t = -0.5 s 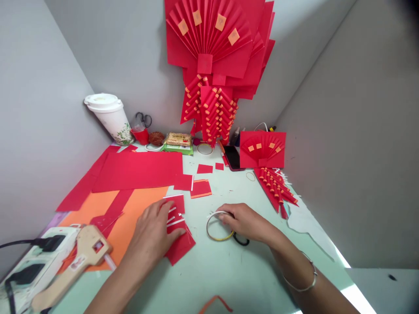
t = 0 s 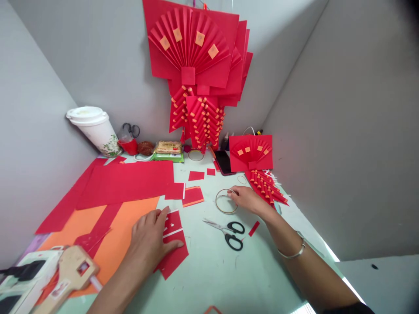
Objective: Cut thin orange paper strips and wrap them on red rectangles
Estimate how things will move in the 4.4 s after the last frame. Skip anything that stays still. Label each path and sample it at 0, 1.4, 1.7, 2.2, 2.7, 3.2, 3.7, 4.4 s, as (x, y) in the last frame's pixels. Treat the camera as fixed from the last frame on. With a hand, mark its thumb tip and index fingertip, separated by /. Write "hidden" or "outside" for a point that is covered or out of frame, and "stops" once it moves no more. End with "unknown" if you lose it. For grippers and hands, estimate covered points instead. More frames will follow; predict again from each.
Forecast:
stack of red rectangles with white tape: (170, 227) (179, 245) (178, 245) (189, 257) (189, 256) (180, 254) stops
red rectangle with orange edges: (174, 191) (205, 227) (200, 250) (194, 200) (195, 205) (192, 215) (188, 222) (188, 234)
stack of red rectangles with orange edges: (192, 196) (192, 196) (192, 196) (192, 196) (191, 206) (181, 228) (172, 225) (184, 235)
left hand: (175, 235)/(169, 211) (181, 231)/(173, 227) (182, 233)/(177, 231) (191, 262)/(192, 259) (192, 258)/(193, 255) (176, 227)/(180, 216) (173, 224)/(172, 221) (179, 232)/(178, 228)
right hand: (230, 194)/(229, 198) (214, 224)/(214, 228) (211, 244)/(209, 252) (197, 202)/(197, 191) (196, 208)/(199, 195) (194, 217)/(195, 214) (207, 228)/(190, 221) (191, 229)/(195, 224)

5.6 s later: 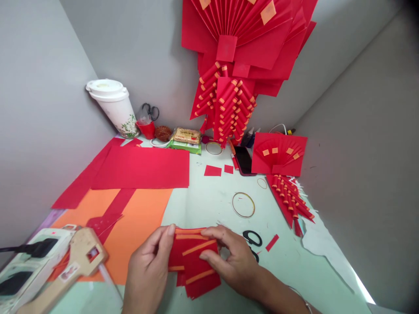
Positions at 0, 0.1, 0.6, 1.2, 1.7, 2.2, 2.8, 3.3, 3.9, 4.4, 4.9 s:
black-handled scissors: (247, 240) (247, 240) (247, 240) (247, 240) (247, 240) (247, 240) (247, 240) (247, 240) (251, 237) (254, 234) (254, 234)
thin roll of double-sided tape: (244, 204) (244, 204) (244, 204) (244, 204) (244, 204) (244, 204) (244, 204) (244, 204) (244, 204) (244, 187) (243, 187)
stack of red rectangles with white tape: (200, 284) (200, 284) (200, 284) (200, 284) (200, 284) (200, 284) (200, 284) (203, 272) (209, 269) (201, 249) (192, 239)
stack of red rectangles with orange edges: (192, 249) (188, 249) (199, 254) (209, 273) (206, 243) (205, 248) (200, 250) (211, 181) stops
small red paper strip: (272, 242) (272, 242) (272, 242) (272, 242) (272, 242) (272, 242) (272, 242) (272, 242) (272, 242) (272, 242) (277, 252)
left hand: (177, 227)/(178, 244) (169, 226)/(171, 243) (159, 252)/(174, 247) (183, 308)/(195, 282) (188, 235)/(188, 234) (195, 234)/(198, 230) (194, 234)/(196, 230) (196, 262)/(191, 240) (195, 264)/(196, 251) (197, 240)/(186, 224) (185, 235)/(180, 227)
right hand: (204, 255)/(200, 236) (204, 258)/(198, 244) (224, 257)/(216, 263) (234, 260)/(230, 270) (222, 229)/(224, 224) (210, 237)/(214, 221) (202, 255)/(199, 225) (214, 186)/(218, 168) (239, 230)/(241, 227) (250, 199)/(246, 198) (286, 249)/(282, 253)

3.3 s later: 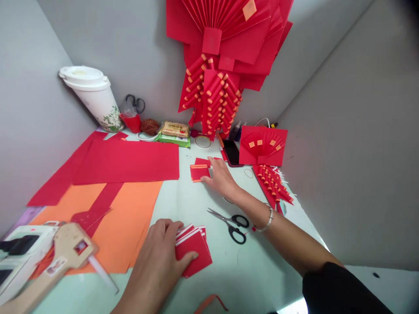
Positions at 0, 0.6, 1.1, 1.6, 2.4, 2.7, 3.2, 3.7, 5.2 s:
black-handled scissors: (230, 223) (234, 214) (238, 210) stops
thin roll of double-sided tape: (230, 196) (230, 196) (230, 177) stops
stack of red rectangles with white tape: (194, 250) (200, 247) (192, 227) (183, 218) (194, 226) (193, 225) (199, 220) (194, 213) (196, 227)
small red paper strip: (257, 222) (257, 222) (257, 222) (259, 231) (242, 190) stops
left hand: (188, 247)/(182, 228) (187, 249)/(188, 238) (188, 224)/(176, 213) (176, 221)/(171, 215) (178, 240)/(183, 218) (183, 239)/(188, 219) (194, 224)/(196, 222) (182, 217)/(185, 210) (197, 231)/(198, 226)
right hand: (203, 177)/(206, 160) (228, 216)/(229, 213) (237, 188)/(233, 188) (269, 229)/(265, 232) (206, 229)/(196, 228) (198, 232)/(199, 228) (210, 211)/(205, 210) (208, 213)/(206, 216) (200, 230)/(198, 222)

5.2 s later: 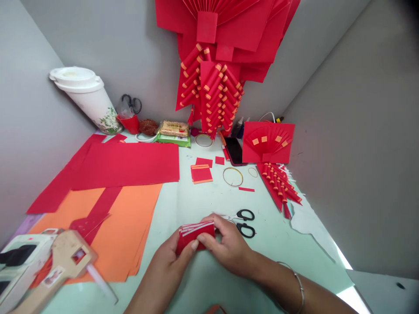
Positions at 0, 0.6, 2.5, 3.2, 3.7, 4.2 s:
black-handled scissors: (238, 222) (234, 221) (251, 209) stops
stack of red rectangles with white tape: (196, 236) (197, 235) (200, 256) stops
orange paper sheet: (116, 229) (116, 229) (116, 229) (118, 227) (107, 238) (109, 234)
left hand: (198, 238)/(200, 231) (192, 237)/(192, 235) unknown
right hand: (201, 237)/(199, 228) (225, 230)/(221, 217) (132, 271)/(130, 254) (138, 241)/(145, 244) (138, 231)/(141, 235) (143, 228)/(142, 233)

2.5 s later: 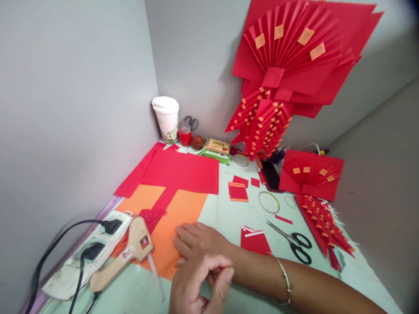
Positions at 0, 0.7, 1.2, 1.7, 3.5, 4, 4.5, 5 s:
beige hot glue gun: (129, 249) (129, 249) (129, 249) (129, 249) (124, 262) (122, 265) (121, 267) (120, 270)
orange paper sheet: (172, 222) (175, 219) (167, 226) (168, 223) (172, 215) (173, 208) (183, 203) (202, 200)
large red paper sheet: (182, 172) (182, 172) (182, 172) (182, 172) (182, 172) (185, 168) (184, 164) (181, 162)
right hand: (177, 263)/(176, 247) (188, 237)/(190, 241) (189, 228)/(190, 232) (193, 226)/(191, 231) (196, 215)/(187, 220) (201, 214)/(190, 218) (217, 200)/(210, 203) (227, 184)/(227, 182)

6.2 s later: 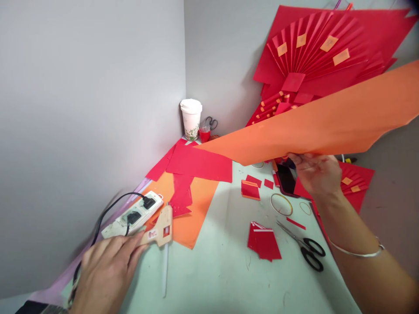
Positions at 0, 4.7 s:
beige hot glue gun: (158, 230) (152, 214)
orange paper sheet: (321, 122) (244, 224)
right hand: (309, 156)/(316, 159) (278, 291)/(271, 258)

